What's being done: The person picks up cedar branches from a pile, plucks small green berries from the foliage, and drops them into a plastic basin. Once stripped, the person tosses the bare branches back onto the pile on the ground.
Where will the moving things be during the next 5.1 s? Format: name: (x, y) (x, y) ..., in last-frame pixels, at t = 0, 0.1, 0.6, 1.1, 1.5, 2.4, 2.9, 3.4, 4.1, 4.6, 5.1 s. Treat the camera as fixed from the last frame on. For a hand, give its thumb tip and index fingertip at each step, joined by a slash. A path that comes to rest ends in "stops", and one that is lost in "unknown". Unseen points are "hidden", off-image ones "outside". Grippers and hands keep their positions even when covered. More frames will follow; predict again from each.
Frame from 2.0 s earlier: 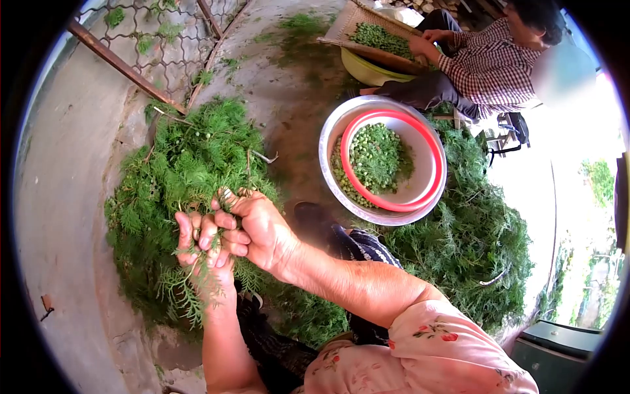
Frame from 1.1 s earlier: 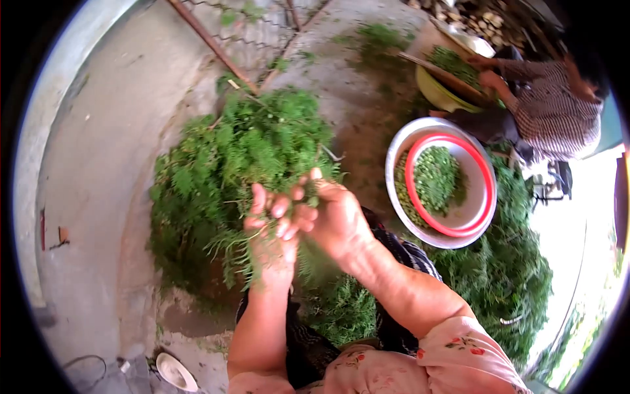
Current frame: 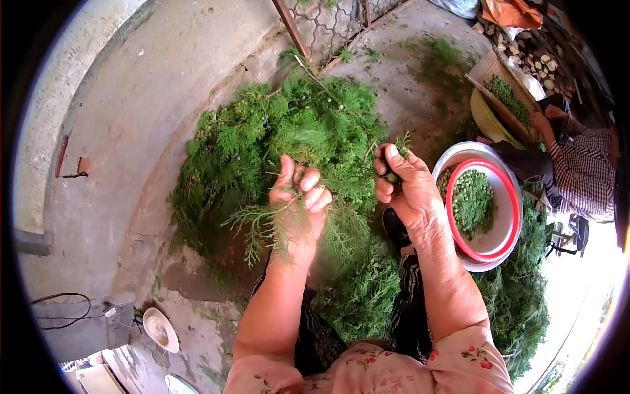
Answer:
green cedar branch: (291, 215) (288, 207) (299, 210) (309, 205) (306, 196) (405, 177) (404, 190) (352, 226) hidden hidden hidden
handful of green berries: (393, 167) (400, 165) (491, 183) hidden hidden hidden hidden hidden hidden hidden hidden
left hand: (285, 164)/(292, 182) (281, 165)/(289, 179) (282, 158)/(298, 176) (295, 154)/(313, 173) (295, 152)/(315, 166) (333, 170)/(335, 166) (317, 164)/(320, 161) (309, 162)/(312, 158) (336, 192)/(345, 180) (340, 205)/(343, 194) (340, 215)/(342, 202)
right hand: (396, 144)/(389, 154) (402, 141)/(394, 151) (504, 163)/(496, 165) (506, 172)/(501, 166) (357, 229)/(358, 198) (400, 166)/(398, 163) (389, 180)/(396, 169) (368, 235)/(362, 227) (341, 290)/(337, 279) (334, 278)/(322, 269) (339, 274)/(338, 266)

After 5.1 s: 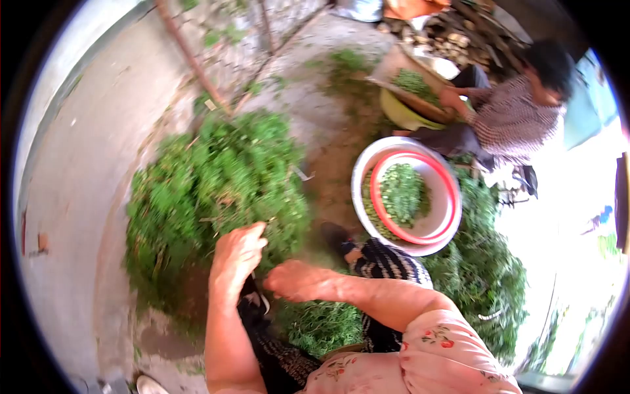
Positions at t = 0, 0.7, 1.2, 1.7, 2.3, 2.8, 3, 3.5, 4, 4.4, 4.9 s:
green cedar branch with berries: hidden hidden hidden (252, 227) (252, 227) (237, 218) (228, 215) (219, 211) (248, 209) (255, 205) (232, 204)
left hand: (262, 241)/(261, 230) (281, 268)/(279, 250) (208, 224)/(211, 218) (189, 231)/(194, 224) (185, 239)/(189, 232) (179, 239)/(181, 234) (198, 238)/(194, 230) (225, 224)/(224, 211) (244, 225)/(248, 207) (237, 220)/(248, 209) (212, 216)/(235, 212)
right hand: (281, 294)/(278, 288) (338, 300)/(337, 291) (333, 300)/(331, 290) (293, 258)/(290, 257) (266, 244)/(266, 245) (249, 245)/(251, 252) (242, 245)/(249, 256) (257, 242)/(268, 240) (259, 220)/(259, 198) (273, 194)/(266, 190) (306, 167)/(299, 176)

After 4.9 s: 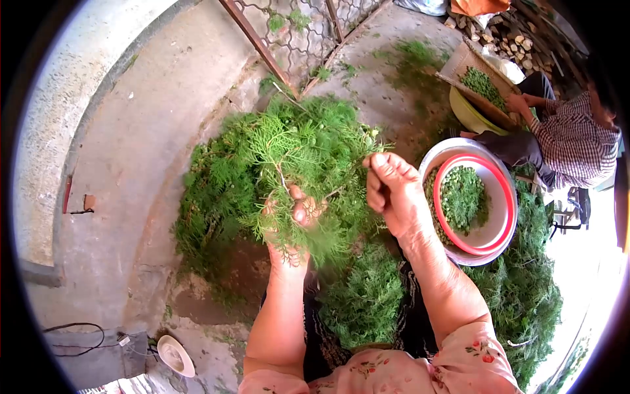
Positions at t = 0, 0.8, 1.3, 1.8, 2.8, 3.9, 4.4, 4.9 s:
green cedar branch with berries: (295, 187) (323, 181) (311, 201) (310, 204) (303, 206) (309, 214) (311, 210) (318, 205)
handful of green berries: hidden hidden hidden (353, 206) (351, 195) (345, 206) (348, 202) (446, 171)
left hand: (272, 196)/(297, 195) (324, 190)/(330, 187) (317, 194)/(321, 189) (333, 203)/(329, 201) (338, 212)/(338, 212) (333, 215)/(333, 215) (337, 221)/(333, 222) (316, 195)/(314, 191)
right hand: (375, 159)/(366, 167) (337, 194)/(349, 201) (342, 195)/(345, 194) (344, 184)/(340, 194) (334, 210)/(333, 193) (325, 222)/(322, 197) (342, 190)/(338, 197) (453, 158)/(448, 155)

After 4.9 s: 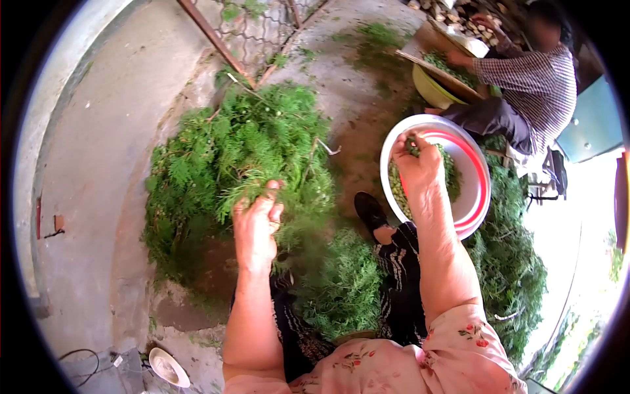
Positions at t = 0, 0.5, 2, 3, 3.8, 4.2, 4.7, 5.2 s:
green cedar branch with berries: (271, 197) (276, 200) (290, 187) (259, 192) (283, 183) (291, 186) (286, 189) (287, 191)
left hand: (268, 186)/(266, 181) (256, 182)/(269, 179) (271, 177)/(279, 182) (242, 176)/(239, 181) (292, 187)/(290, 181) (298, 189)/(297, 181) (296, 189)/(298, 178) (293, 186)/(295, 176)
right hand: (418, 134)/(412, 131) (453, 137)/(444, 135) (295, 213)/(290, 210) (284, 220)/(283, 223) (309, 172)/(303, 155) (302, 183)/(300, 169) (306, 177)/(302, 171) (313, 171)/(307, 167)

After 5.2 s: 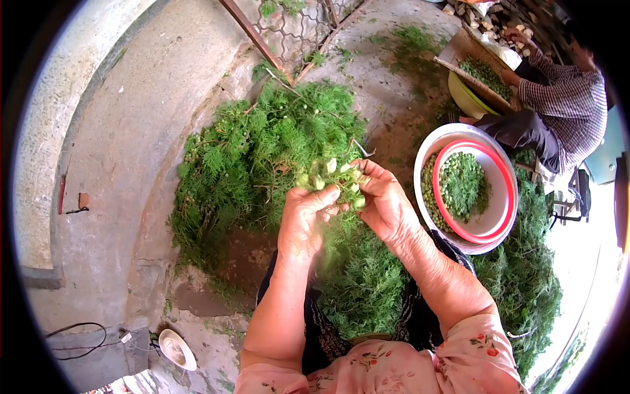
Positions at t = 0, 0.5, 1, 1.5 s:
right hand: (354, 171)/(348, 167) (350, 172)/(342, 172) (340, 180)/(337, 182) (348, 174)/(339, 180)

